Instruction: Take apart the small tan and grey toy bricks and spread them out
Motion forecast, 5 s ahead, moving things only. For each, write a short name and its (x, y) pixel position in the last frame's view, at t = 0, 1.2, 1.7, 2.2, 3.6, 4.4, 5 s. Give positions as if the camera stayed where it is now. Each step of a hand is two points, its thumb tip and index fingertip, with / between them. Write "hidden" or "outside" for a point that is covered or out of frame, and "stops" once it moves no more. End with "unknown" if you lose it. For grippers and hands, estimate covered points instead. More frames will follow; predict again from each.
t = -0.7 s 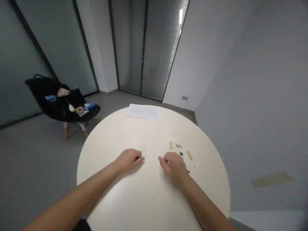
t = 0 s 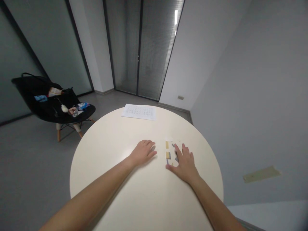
pile of small tan, grey and white toy bricks: (172, 153) hidden (117, 140) (120, 137) (116, 140) (118, 137) (120, 138)
left hand: (156, 152)/(156, 145) (111, 132)/(112, 130) (115, 136)/(118, 131) (111, 135)/(113, 132) (111, 133)/(114, 129) (119, 148)/(116, 129) (124, 148)/(117, 129)
right hand: (167, 165)/(176, 145) (115, 141)/(118, 133) (116, 147)/(114, 137) (126, 129)/(124, 125) (114, 147)/(111, 140) (120, 128)/(118, 124) (125, 128)/(122, 126)

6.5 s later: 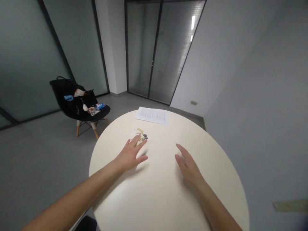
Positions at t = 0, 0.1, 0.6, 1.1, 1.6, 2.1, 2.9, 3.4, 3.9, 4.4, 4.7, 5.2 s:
pile of small tan, grey and white toy bricks: (141, 136) (141, 136) (141, 136) (141, 136) (141, 136) (141, 136) (141, 136) (141, 136) (140, 136) (141, 139) (141, 141) (142, 144)
left hand: (146, 157)/(146, 141) (146, 164)/(146, 148) (147, 185)/(149, 162) unknown
right hand: (177, 156)/(176, 145) (182, 165)/(182, 151) (179, 188)/(178, 170) (178, 188)/(179, 171) unknown

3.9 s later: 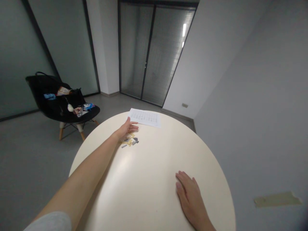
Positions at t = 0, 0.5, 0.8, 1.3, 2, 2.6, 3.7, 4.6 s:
pile of small tan, grey and white toy bricks: (130, 140) (131, 143) (131, 146) (132, 149) (132, 148) (133, 151) (134, 154) (134, 153)
left hand: (129, 117)/(138, 124) (128, 120)/(139, 127) (127, 123)/(140, 130) (125, 122)/(139, 128) (134, 124)/(143, 131) (121, 122)/(138, 126) (108, 131)/(124, 131) (112, 132)/(126, 133)
right hand: (178, 184)/(175, 176) (175, 186)/(174, 178) (173, 188)/(175, 176) (175, 188)/(176, 176) (175, 186)/(177, 174) (176, 186)/(178, 174) (176, 157)/(171, 154) (147, 128)/(139, 131)

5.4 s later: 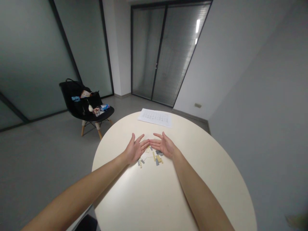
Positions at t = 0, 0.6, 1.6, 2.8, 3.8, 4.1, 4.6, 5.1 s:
pile of small tan, grey and white toy bricks: (151, 157) (153, 160) (158, 166) (163, 172) (165, 179) (166, 182) (166, 185) (167, 189)
left hand: (134, 134)/(144, 135) (136, 136)/(147, 136) (143, 141)/(154, 141) (148, 144)/(160, 145) (149, 147)/(162, 150) (149, 149)/(162, 151) (150, 150)/(164, 153) (149, 152)/(164, 155)
right hand: (162, 132)/(154, 134) (164, 133)/(155, 137) (171, 139)/(161, 142) (177, 146)/(167, 147) (179, 152)/(169, 153) (179, 154)/(170, 155) (180, 157)/(171, 158) (180, 161)/(173, 161)

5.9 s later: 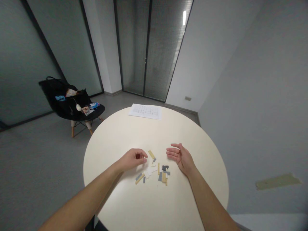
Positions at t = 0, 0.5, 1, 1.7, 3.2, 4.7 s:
small white toy brick: hidden hidden (150, 162) (148, 162) (155, 146) (171, 140)
left hand: (147, 160)/(147, 159) (148, 175)/(147, 176) (149, 163)/(151, 164) (144, 163)/(146, 167) (154, 145)/(152, 145) (147, 142)/(145, 141)
right hand: (178, 143)/(172, 145) (177, 144)/(172, 146) (177, 144)/(172, 145) (176, 145)/(172, 145) (159, 149)/(158, 147) (173, 139)/(171, 137)

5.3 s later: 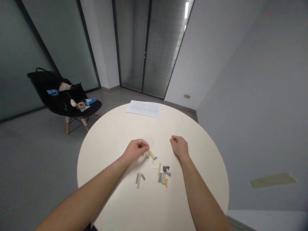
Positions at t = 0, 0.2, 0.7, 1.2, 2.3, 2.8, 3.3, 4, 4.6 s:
small white toy brick: (154, 166) (154, 166) (156, 166) (154, 162) (153, 150) (154, 149) (175, 141) stops
left hand: (149, 148)/(149, 148) (153, 159)/(156, 161) (156, 168)/(155, 169) (154, 165)/(152, 164) (151, 151)/(151, 152) (150, 150)/(154, 145) (149, 149)/(152, 147) (150, 149)/(152, 149) (150, 150)/(153, 150)
right hand: (172, 139)/(172, 137) (172, 139)/(170, 139) (172, 139)/(170, 138) (175, 137)/(173, 136) (155, 149)/(156, 150) (155, 151)/(156, 150) (176, 138)/(177, 138) stops

